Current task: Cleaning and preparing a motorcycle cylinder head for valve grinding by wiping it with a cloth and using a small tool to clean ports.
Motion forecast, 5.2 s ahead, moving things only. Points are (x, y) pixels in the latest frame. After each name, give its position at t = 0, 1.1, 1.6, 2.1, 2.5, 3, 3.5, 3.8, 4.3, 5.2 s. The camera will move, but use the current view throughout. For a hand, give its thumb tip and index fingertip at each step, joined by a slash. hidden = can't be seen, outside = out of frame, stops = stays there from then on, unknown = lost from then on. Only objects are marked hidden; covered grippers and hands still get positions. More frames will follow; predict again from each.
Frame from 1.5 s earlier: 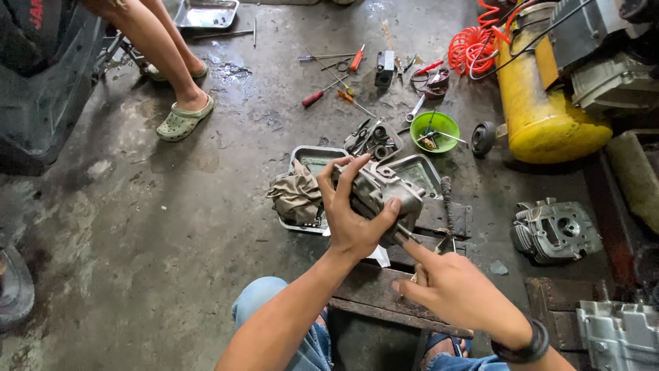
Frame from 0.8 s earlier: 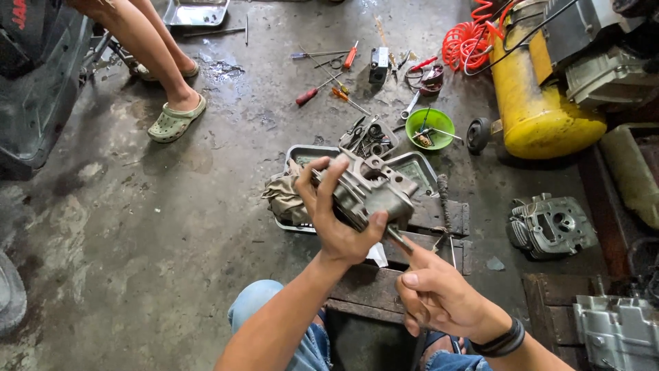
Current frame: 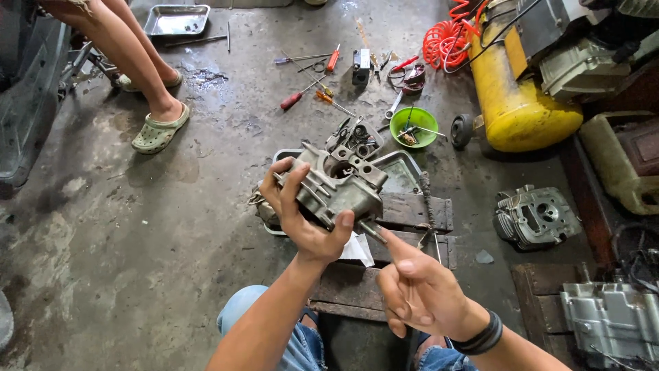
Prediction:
grey metal cylinder head with studs: (337, 188) (344, 191) (348, 197) (354, 198) (352, 199) (365, 210) (363, 207) (364, 206) (373, 231) (384, 242)
left hand: (347, 211)/(306, 168) (355, 205)/(320, 163) (360, 199)/(328, 157) (364, 194)/(335, 155) (367, 194)/(339, 155) (372, 195)/(351, 159) (371, 191)/(347, 155) (371, 189)/(343, 154) (342, 208)/(338, 211) (343, 239)/(370, 238)
right hand: (398, 268)/(369, 228) (372, 288)/(357, 229) (387, 275)/(379, 237) (382, 272)/(372, 228) (386, 276)/(380, 234) (396, 265)/(376, 231) (405, 256)/(377, 228) (403, 257)/(380, 228) (389, 284)/(420, 200) (395, 279)/(410, 213)

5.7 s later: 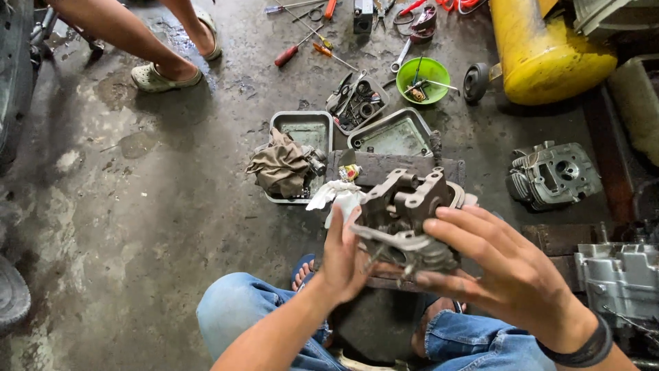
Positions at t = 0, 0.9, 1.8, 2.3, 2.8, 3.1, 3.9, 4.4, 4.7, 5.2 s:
grey metal cylinder head with studs: (407, 222) (389, 214) (392, 217) (397, 219) (396, 217) (395, 215) (391, 215) (391, 215) (390, 214) (397, 222)
left hand: (336, 205)/(384, 197) (360, 216)/(355, 214) (393, 252)/(380, 218) (404, 255)/(388, 220) (404, 255)/(386, 219) (403, 254)/(381, 216) (401, 250)/(375, 212) (398, 248)/(375, 212) (397, 247)/(373, 210) (386, 252)/(385, 219)
right hand: (431, 280)/(416, 272) (422, 222)/(419, 183) (441, 245)/(447, 204) (419, 290)/(414, 241) (418, 271)/(420, 258) (417, 267)/(413, 249) (407, 274)/(413, 252) (402, 276)/(410, 257) (390, 273)/(409, 253) (394, 277)/(402, 251)

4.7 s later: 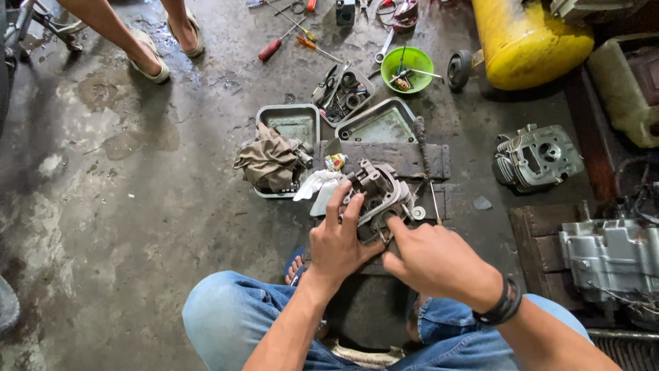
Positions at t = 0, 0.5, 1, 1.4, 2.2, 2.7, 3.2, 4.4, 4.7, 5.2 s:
left hand: (385, 230)/(360, 194) (375, 236)/(372, 202) (375, 235)/(369, 198) (373, 237)/(366, 197) (372, 235)/(365, 196) (371, 235)/(364, 195) (372, 235)/(365, 196) (380, 236)/(364, 193) stops
right hand: (379, 256)/(398, 236) (383, 260)/(390, 235) (385, 257)/(394, 232) (396, 252)/(393, 224) (397, 256)/(396, 231) (404, 250)/(402, 234) (410, 250)/(398, 228) (398, 251)/(394, 232) (394, 255)/(394, 233) (402, 257)/(398, 233)

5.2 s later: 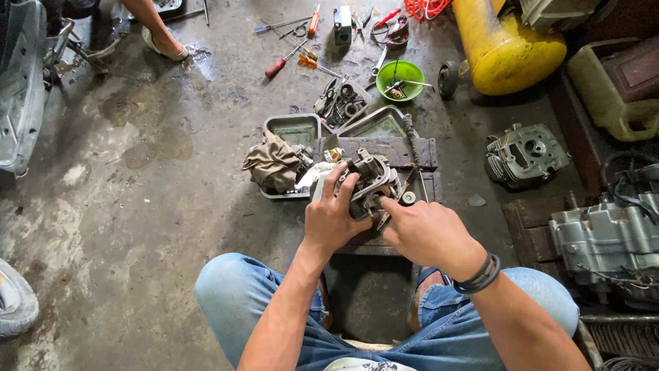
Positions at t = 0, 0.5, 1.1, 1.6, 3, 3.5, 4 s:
right hand: (392, 229)/(389, 210) (389, 225)/(379, 195) (385, 220)/(384, 204) (385, 220)/(390, 211) (388, 216)/(388, 205) (394, 223)/(383, 202) (393, 226)/(381, 187)

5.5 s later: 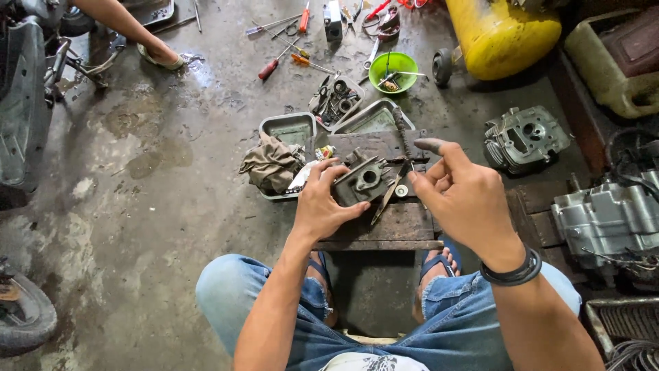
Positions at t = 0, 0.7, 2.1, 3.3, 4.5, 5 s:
white wiping cloth: (302, 177) (302, 177) (253, 206) (353, 218) (281, 229) (367, 281)
left hand: (367, 208)/(349, 172) (365, 206)/(339, 160) (225, 196)/(228, 185) (333, 210)/(328, 196) (361, 219)/(333, 253) (366, 289)/(352, 281)
right hand: (409, 175)/(423, 161) (398, 184)/(409, 161) (386, 185)/(395, 166) (366, 219)/(378, 144) (359, 304)/(386, 311) (393, 290)/(391, 292)

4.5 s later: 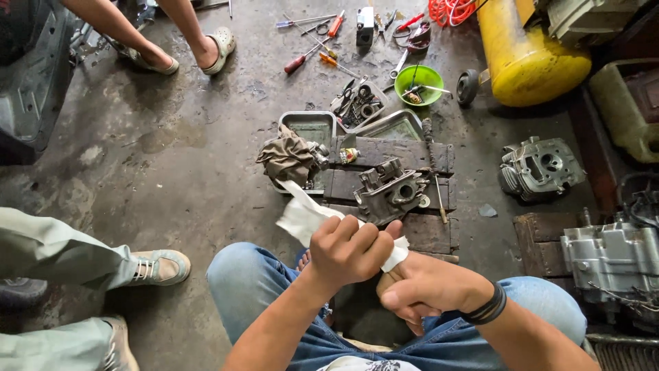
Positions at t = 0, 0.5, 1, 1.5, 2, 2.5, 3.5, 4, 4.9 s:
grey metal cylinder head with studs: (391, 193) (391, 193) (391, 193) (391, 193) (391, 193) (391, 193) (397, 182) stops
white wiping cloth: (321, 222) (388, 286) (396, 291) (371, 225) (395, 232) (439, 253) (404, 225) stops
left hand: (402, 223)/(368, 253) (385, 294)/(372, 284) (392, 303)/(377, 296) (364, 225)/(369, 212) (399, 255)/(396, 251) (441, 270)/(449, 245) (409, 208)/(392, 180) stops
right hand: (387, 307)/(413, 317) (410, 299)/(407, 300) (430, 293)/(413, 299) (466, 277)/(426, 206) (471, 291)/(407, 261) (459, 244)/(446, 228) (422, 218)/(411, 194) (424, 227)/(407, 197) (424, 224)/(413, 208)

